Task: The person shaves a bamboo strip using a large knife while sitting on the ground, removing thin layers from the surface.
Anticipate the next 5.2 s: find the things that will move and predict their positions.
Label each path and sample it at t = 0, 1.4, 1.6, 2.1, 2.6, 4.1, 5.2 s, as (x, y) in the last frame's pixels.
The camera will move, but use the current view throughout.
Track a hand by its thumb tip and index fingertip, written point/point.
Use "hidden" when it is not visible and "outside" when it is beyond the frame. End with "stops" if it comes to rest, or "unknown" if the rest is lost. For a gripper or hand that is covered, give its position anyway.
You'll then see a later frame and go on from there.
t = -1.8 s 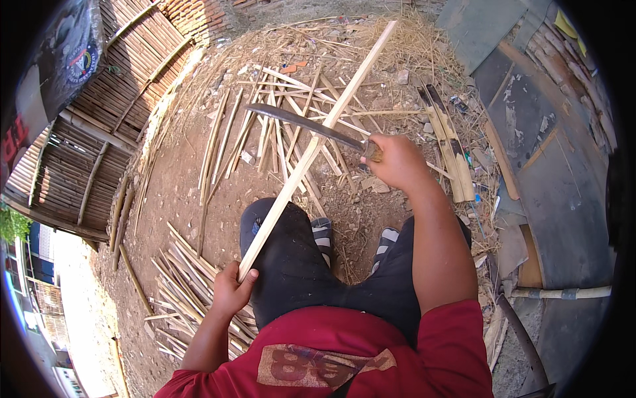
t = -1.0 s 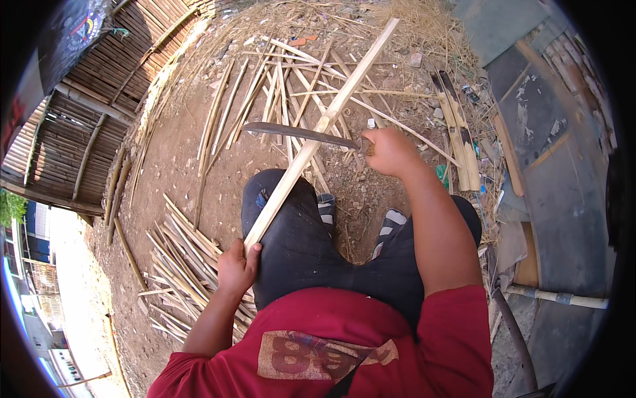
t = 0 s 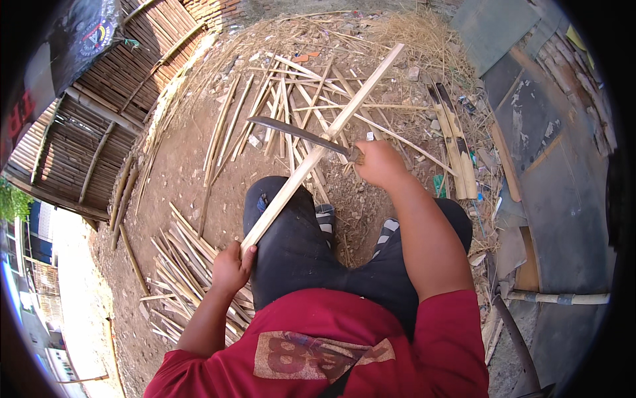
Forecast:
long bamboo strip: (320, 150) (327, 140) (323, 139) (323, 149) (330, 155) (331, 149) (346, 146)
large knife with wooden handle: (313, 138) (362, 89) (329, 112) (299, 162) (364, 133) (377, 87) (383, 79)
left hand: (255, 247)/(239, 255) (253, 250)/(241, 256) (249, 254)/(240, 261) (239, 257)/(239, 275) (244, 258)/(236, 270) (249, 264)/(236, 268) (249, 272)/(241, 278)
right hand: (360, 166)/(356, 150) (383, 139)/(387, 126) (371, 149)/(374, 131) (360, 171)/(357, 155) (378, 161)/(376, 148) (388, 134)/(395, 123) (365, 141)/(369, 137)

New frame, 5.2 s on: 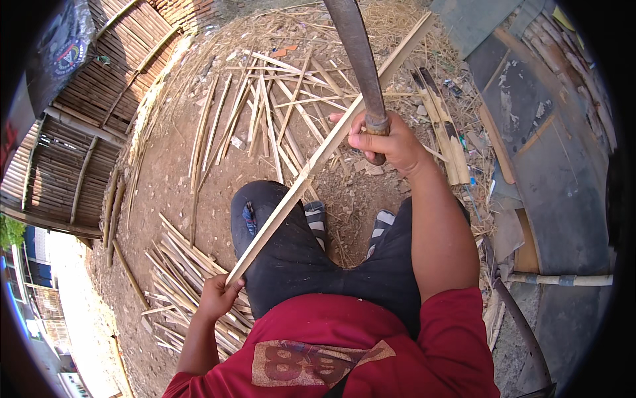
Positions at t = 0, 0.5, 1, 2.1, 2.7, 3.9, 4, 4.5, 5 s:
long bamboo strip: (330, 143) (316, 139) (319, 142) (316, 143) (316, 149) (304, 148) (304, 144) (307, 148) (300, 154)
large knife with wooden handle: (366, 70) (324, 84) (313, 124) (299, 157) (306, 135) (294, 137) (300, 120) (301, 123) (286, 138)
right hand: (350, 139)/(354, 133) (356, 144)/(357, 128) (379, 144)/(372, 126) (368, 160)/(358, 142) (369, 157)/(364, 143) (350, 159)/(351, 145) (355, 151)/(356, 139) (363, 149)/(361, 137) (335, 161)/(335, 143)

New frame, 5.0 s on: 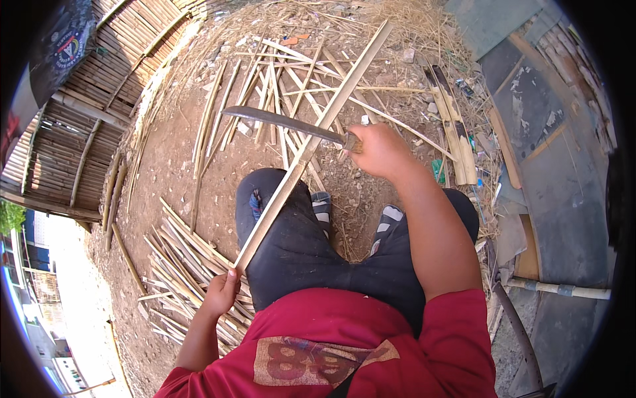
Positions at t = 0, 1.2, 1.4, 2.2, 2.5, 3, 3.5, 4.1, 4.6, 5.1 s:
long bamboo strip: (311, 143) (309, 137) (318, 138) (326, 145) (330, 143) (337, 154) (339, 153) (335, 157) (338, 163) (340, 154)
large knife with wooden handle: (300, 125) (330, 88) (320, 107) (334, 119) (370, 87) (380, 113) (384, 81) (429, 42) (458, 54) (513, 95)
left hand: (233, 269)/(239, 287) (231, 266)/(233, 288) (231, 267)/(233, 284) (228, 268)/(229, 280) (228, 266)/(230, 275) (224, 268)/(225, 275) (224, 271)/(222, 279) (223, 270)/(224, 276) (224, 271)/(218, 281) (226, 270)/(221, 281)
right hand: (349, 153)/(350, 134) (377, 128)/(375, 112) (381, 134)/(381, 118) (394, 126)/(395, 113) (426, 119)/(426, 108) (440, 122)/(443, 111) (450, 106)/(447, 94) (470, 89)/(471, 74) (509, 97)/(507, 81) (548, 153)/(553, 142)

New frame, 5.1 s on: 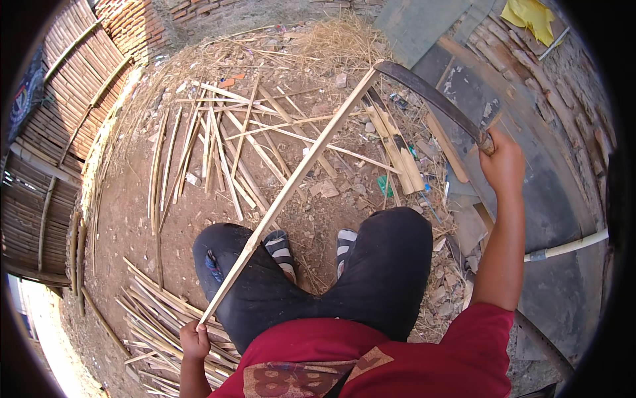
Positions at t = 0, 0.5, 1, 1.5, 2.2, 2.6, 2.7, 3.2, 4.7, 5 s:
large knife with wooden handle: (442, 103) (440, 109) (422, 111) (393, 101) (399, 96) (408, 94) (415, 92) stops
right hand: (485, 146)/(488, 136) (485, 154)/(486, 138) (459, 156)/(466, 144) (430, 147)/(437, 135) (416, 140)/(428, 122) (436, 119)/(425, 129) (441, 115)/(426, 125) (437, 114)/(421, 126) (439, 115)/(423, 126) (442, 117)/(425, 126)

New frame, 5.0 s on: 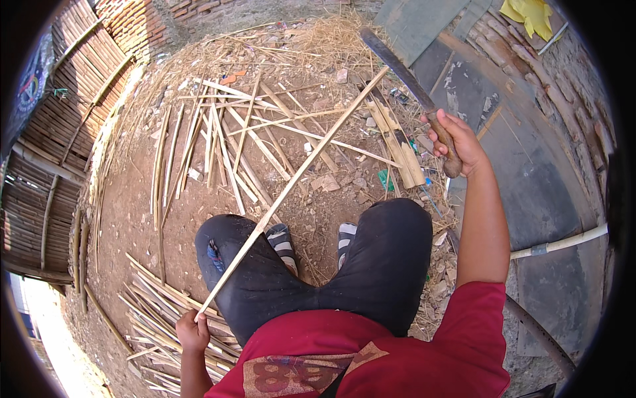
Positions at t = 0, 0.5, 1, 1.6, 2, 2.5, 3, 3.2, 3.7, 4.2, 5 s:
long bamboo strip: (290, 186) (290, 186) (291, 191) (293, 192) (291, 196) (290, 199) (289, 198) (296, 200) (295, 192) (294, 194) (289, 197)
large knife with wooden handle: (413, 86) (403, 88) (388, 103) (386, 103) (386, 106) (384, 118) (383, 116) (405, 100) (383, 109) (381, 116) (400, 103)
right hand: (439, 109)/(423, 118) (431, 108)/(416, 121) (417, 127)/(410, 139) (411, 128)/(404, 140) (413, 129)/(404, 143) (418, 136)/(409, 150) (411, 140)/(406, 156) (424, 129)/(417, 140) (409, 138)/(399, 151) (413, 145)/(405, 157) (421, 131)/(415, 145)

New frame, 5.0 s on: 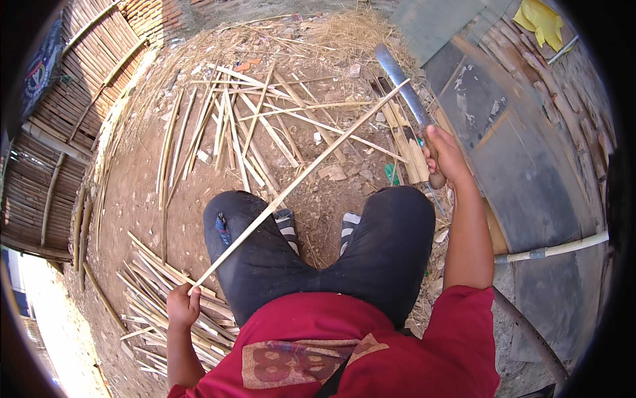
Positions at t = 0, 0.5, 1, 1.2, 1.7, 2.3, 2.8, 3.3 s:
long bamboo strip: (297, 181) (299, 174) (300, 173) (308, 171) (304, 173) (303, 169) (307, 174) (302, 167)
large knife with wooden handle: (410, 97) (379, 113) (398, 93) (381, 105) (382, 106) (383, 103) (421, 92) (354, 124)
right hand: (429, 124)/(422, 138) (411, 137)/(408, 151) (418, 119)/(414, 135) (412, 129)/(410, 146) (410, 149)/(420, 136) (407, 150)/(416, 141) (423, 148)/(429, 138) (389, 165)/(397, 151)

